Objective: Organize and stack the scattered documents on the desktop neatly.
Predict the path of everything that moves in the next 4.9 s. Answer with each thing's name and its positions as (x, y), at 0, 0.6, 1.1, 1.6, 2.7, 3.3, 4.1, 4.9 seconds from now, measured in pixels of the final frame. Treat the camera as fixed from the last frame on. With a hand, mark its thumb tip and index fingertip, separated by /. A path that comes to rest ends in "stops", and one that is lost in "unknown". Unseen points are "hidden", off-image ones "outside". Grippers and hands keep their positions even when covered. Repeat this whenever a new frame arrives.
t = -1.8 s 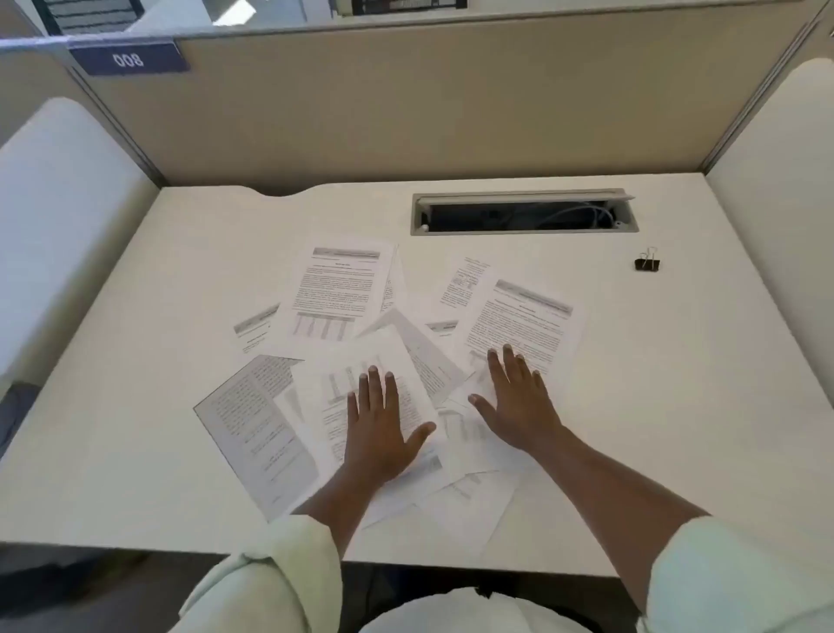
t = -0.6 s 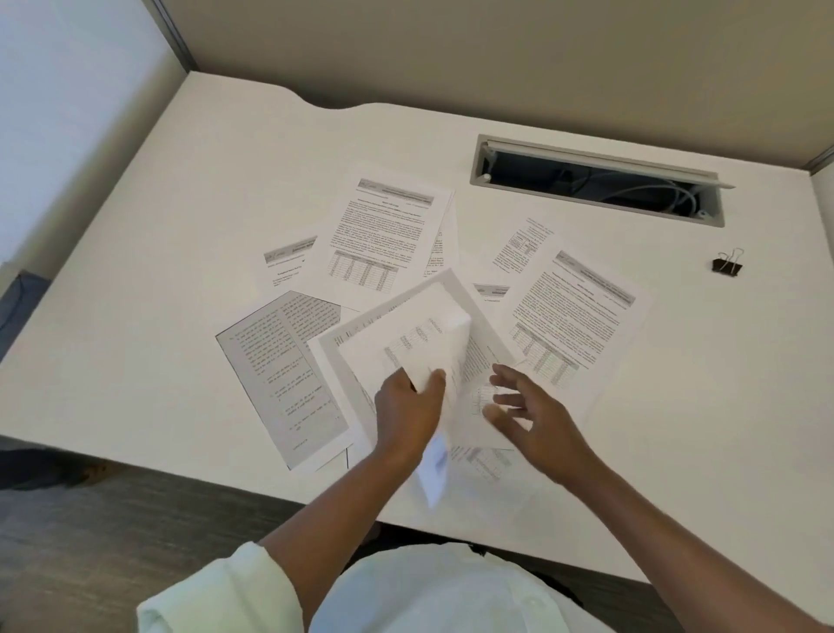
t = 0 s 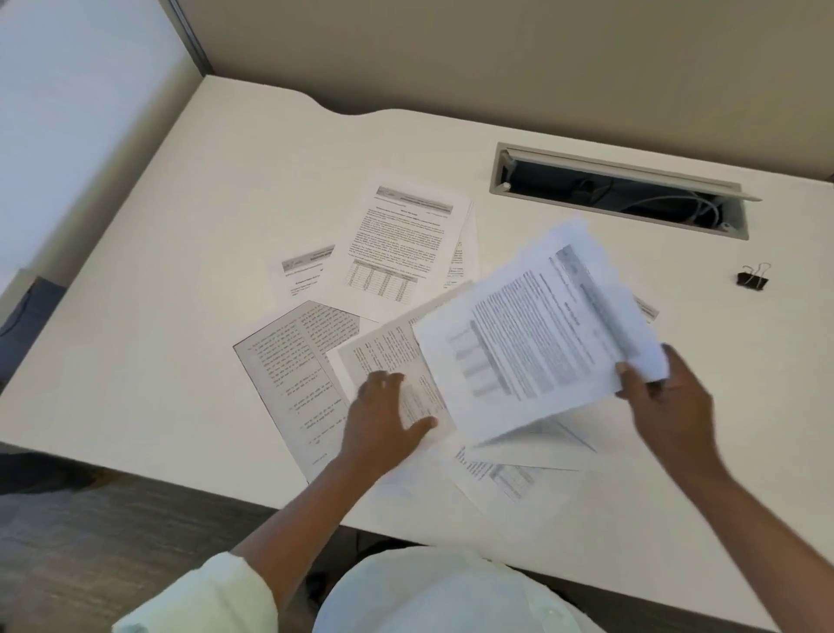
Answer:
printed sheet with table: (537, 337) (528, 381) (479, 404) (494, 393) (534, 415) hidden hidden hidden
sheet with grey printed side: (397, 359) (413, 368) (375, 393) (447, 271) hidden hidden hidden hidden
printed sheet with table: (397, 245) (397, 245) (397, 245) (395, 244) (482, 326) (515, 391) (511, 392) hidden
printed sheet with table: hidden hidden hidden hidden (401, 243) (402, 242) (441, 245) (539, 386)
printed sheet with table: hidden hidden hidden hidden hidden hidden (385, 236) (416, 269)
left hand: (436, 415)/(400, 376) (403, 399)/(345, 335) (375, 369)/(388, 329) (376, 304)/(357, 283) (470, 407)/(488, 382) (450, 334)/(411, 276) (417, 308)/(437, 272) (466, 350)/(434, 293)
right hand: (622, 366)/(625, 359) (553, 307)/(545, 302) (439, 347)/(429, 337) (524, 299)/(534, 265) (578, 376)/(558, 403) (566, 407)/(562, 411) (562, 410)/(558, 419) (581, 414)/(580, 410)

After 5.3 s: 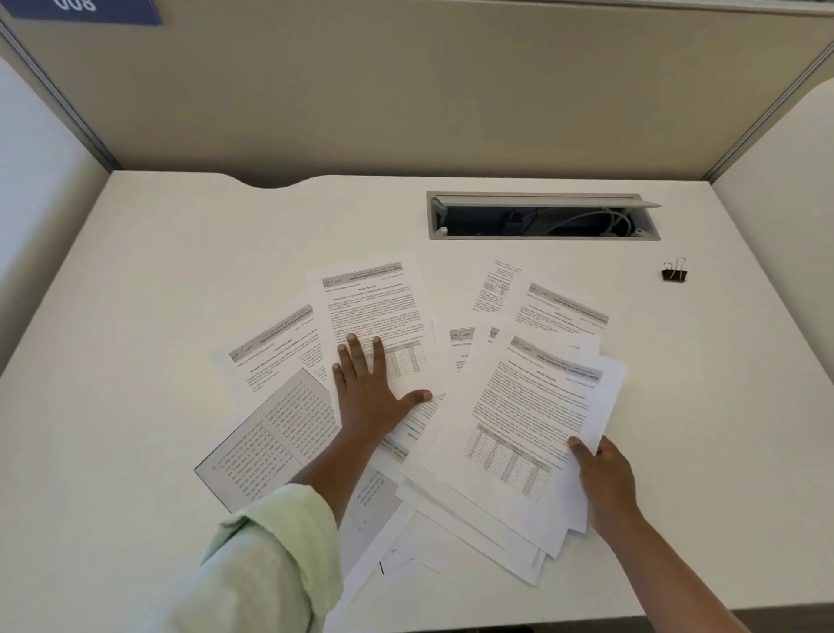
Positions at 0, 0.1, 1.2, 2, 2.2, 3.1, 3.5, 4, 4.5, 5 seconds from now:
printed sheet with table: (375, 333) (375, 332) (363, 313) (518, 421) (524, 409) (548, 339) (530, 352) (426, 391) (405, 474) (423, 471)
printed sheet with table: (563, 313) (563, 313) (563, 313) (563, 313) (563, 313) (563, 313) (563, 313) (534, 339) (527, 342) (552, 290)
left hand: (431, 388)/(369, 337) (426, 384)/(367, 335) (352, 371)/(361, 334) (498, 538)/(492, 437) (496, 429)/(433, 371) (482, 377)/(486, 344) (487, 393)/(470, 360) (407, 436)/(391, 411) (377, 518)/(360, 490) (391, 509)/(376, 488)
right hand: (572, 439)/(571, 440) (573, 439)/(570, 440) (572, 440)/(569, 441) (575, 433)/(570, 410) (584, 420)/(576, 394) (621, 355)/(621, 326) (598, 363)/(584, 329) (564, 441)/(561, 364) (566, 432)/(558, 388) (557, 433)/(566, 364)

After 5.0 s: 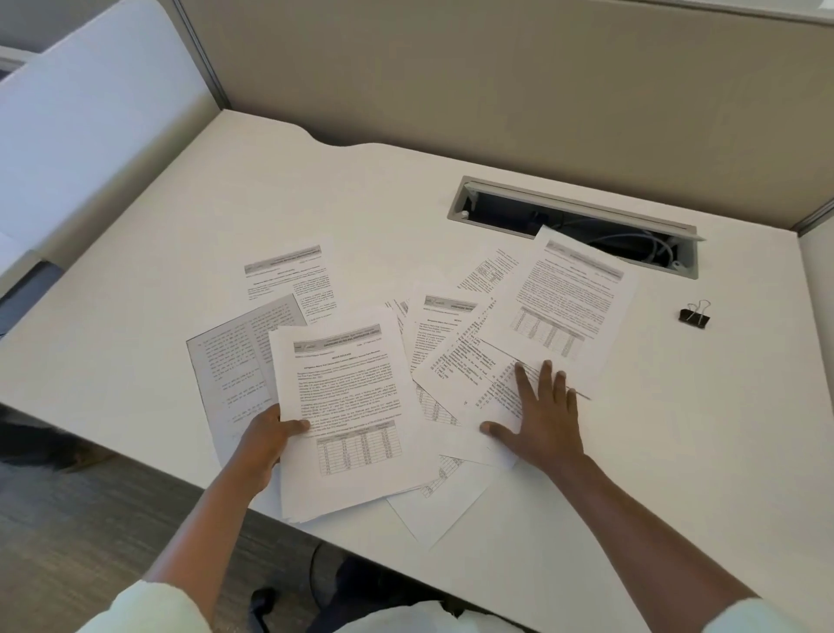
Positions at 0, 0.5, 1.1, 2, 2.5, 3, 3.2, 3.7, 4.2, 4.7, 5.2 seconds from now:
printed sheet with table: (352, 409) (355, 409) (352, 413) (326, 475) hidden hidden hidden hidden hidden hidden hidden
printed sheet with table: (563, 303) (508, 331) (503, 341) (388, 362) (360, 395) (379, 400) (381, 392) (324, 373) (320, 379) (287, 442) hidden
printed sheet with table: (439, 326) (439, 326) (439, 326) (439, 326) (439, 326) (439, 326) (439, 326) (462, 358) (463, 355) (327, 368) (303, 381)
printed sheet with table: (332, 337) (332, 337) (332, 337) (332, 337) (332, 337) (332, 337) (332, 337) (332, 337) (332, 337) (332, 337) (373, 333)
left hand: (308, 424)/(307, 405) (311, 424)/(310, 407) (308, 426)/(309, 409) (306, 409)/(309, 396) (308, 407)/(311, 392) (321, 416)/(321, 378) (319, 389)/(319, 372) (265, 388)/(268, 362) (259, 393)/(264, 369) (255, 358)/(261, 354) (249, 380)/(254, 364)
right hand: (482, 420)/(523, 364) (455, 443)/(477, 394) (479, 427)/(497, 391) (433, 427)/(405, 409) (421, 425)/(419, 379) (407, 396)/(423, 383) (405, 396)/(418, 371) (403, 433)/(451, 365) (446, 412)/(458, 368) (301, 429)/(319, 378) (398, 342)/(439, 329)

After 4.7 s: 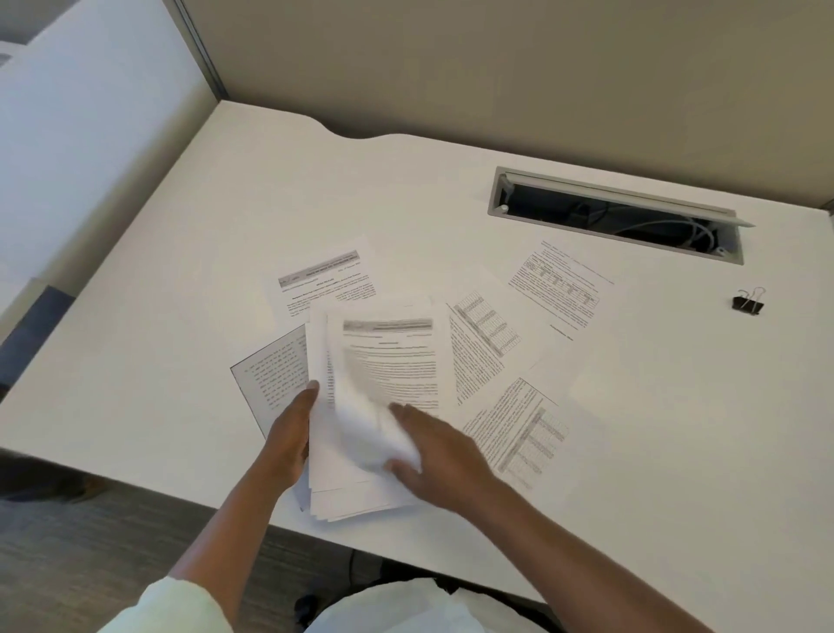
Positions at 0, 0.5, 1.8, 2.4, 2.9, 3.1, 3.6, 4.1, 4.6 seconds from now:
printed sheet with table: (388, 385) (343, 394) (330, 386) hidden hidden hidden hidden hidden hidden
printed sheet with table: (478, 342) (453, 350) (496, 263) (348, 358) (363, 375) (369, 377) (379, 378) (367, 381) (324, 378)
printed sheet with table: (554, 307) (554, 307) (554, 307) (554, 307) (554, 307) (540, 308) (505, 317) (418, 321) (405, 376)
left hand: (321, 384)/(325, 379) (311, 406)/(311, 387) (314, 404)/(315, 383) (317, 366)/(322, 364) (331, 396)/(330, 378) (331, 399)/(330, 378) (334, 400)/(333, 380) (336, 399)/(336, 381) (324, 368)/(336, 371)
right hand: (391, 459)/(396, 400) (467, 354)/(503, 335) (530, 247)/(537, 253) (367, 424)/(359, 441) (427, 355)/(436, 368) (480, 361)/(532, 319) (489, 371)/(513, 333) (437, 365)/(448, 334) (400, 421)/(397, 416)

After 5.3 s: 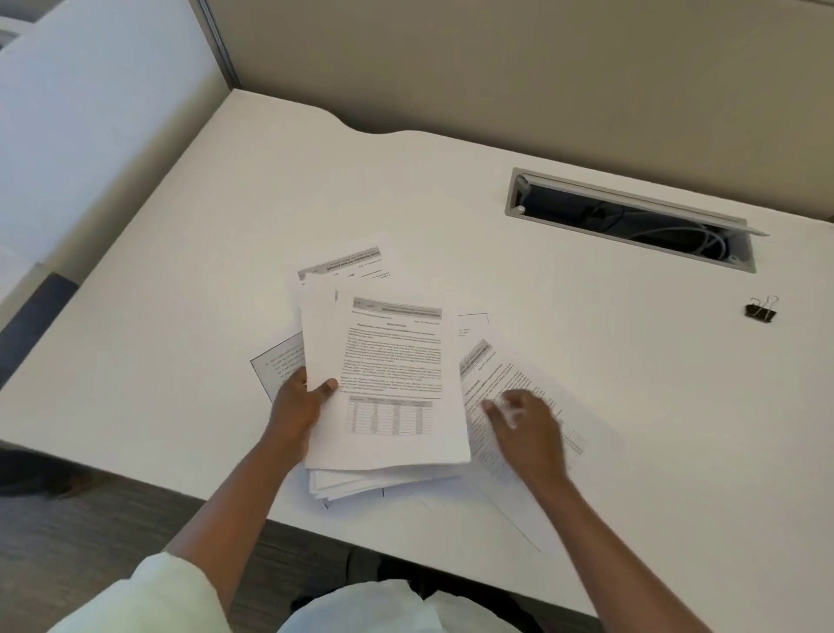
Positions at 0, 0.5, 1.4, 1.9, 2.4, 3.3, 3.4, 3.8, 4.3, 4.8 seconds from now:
printed sheet with table: (391, 378) (343, 388) (381, 410) hidden hidden hidden hidden hidden hidden hidden
printed sheet with table: (515, 418) (514, 437) (498, 366) (512, 428) (601, 442) (705, 379) (712, 375) (677, 429) (645, 449) (668, 441)
grey two-column printed sheet: (278, 365) (278, 365) (278, 365) (278, 365) (278, 365) (278, 365) (278, 365) (343, 396) (394, 392) (486, 426)
left hand: (334, 384)/(331, 368) (281, 395)/(280, 382) (356, 418)/(360, 392) (425, 414)/(414, 394) (461, 441)/(461, 415) (489, 392)/(475, 348) (491, 385)/(480, 348) (452, 437)/(363, 405) (426, 464)/(407, 416) (538, 380)/(527, 397)
right hand: (485, 402)/(501, 402) (527, 416)/(571, 398) (528, 367)/(527, 376) (516, 424)/(524, 411) (558, 419)/(544, 415) (594, 382)/(584, 357) (600, 371)/(589, 349) (631, 410)/(619, 392) (614, 426)/(604, 412) (610, 432)/(599, 416)

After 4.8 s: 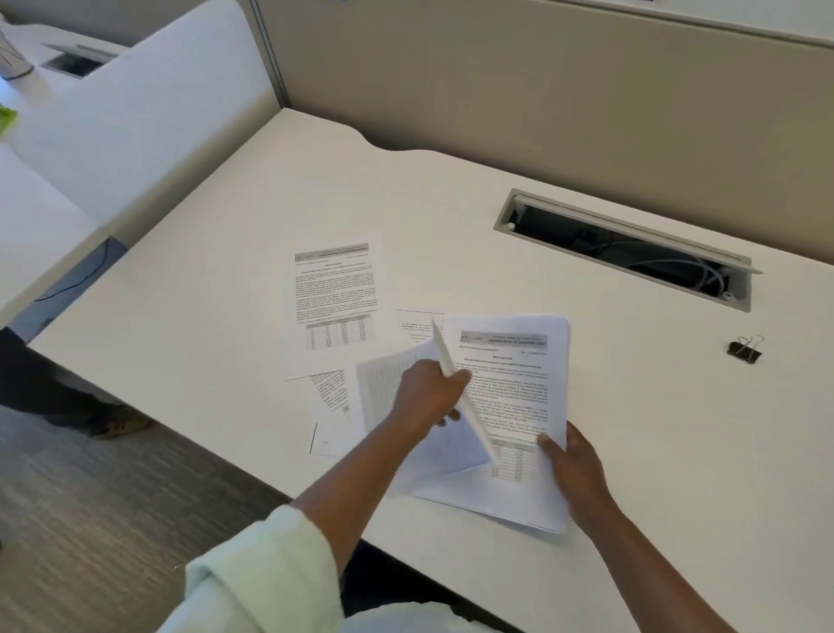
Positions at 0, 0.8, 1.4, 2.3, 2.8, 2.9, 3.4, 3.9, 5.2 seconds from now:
grey two-column printed sheet: (424, 411) (484, 405) (509, 417) (532, 417) hidden hidden hidden hidden hidden
printed sheet with table: (335, 300) (335, 300) (334, 294) (424, 340) (449, 390) (449, 391) (448, 389) hidden hidden
printed sheet with table: hidden hidden hidden (325, 289) (325, 288) (330, 291) (356, 292) (450, 376) (518, 414)
printed sheet with table: (334, 395) (334, 395) (334, 395) (334, 395) (334, 395) (334, 395) (334, 395) (334, 395) (356, 357)
left hand: (465, 369)/(457, 385) (525, 442)/(490, 386) (402, 358)/(347, 316) (422, 411)/(446, 372) (398, 367)/(366, 316) (385, 360)/(343, 306) (356, 352)/(360, 312) (427, 441)/(467, 399) (377, 406)/(376, 369)
right hand: (544, 438)/(538, 422) (536, 421)/(534, 423) (528, 438)/(532, 435) (509, 417)/(491, 424) (491, 433)/(493, 431) (491, 434)/(493, 432) (490, 433)/(491, 432) (515, 416)/(491, 427) (565, 463)/(558, 457)

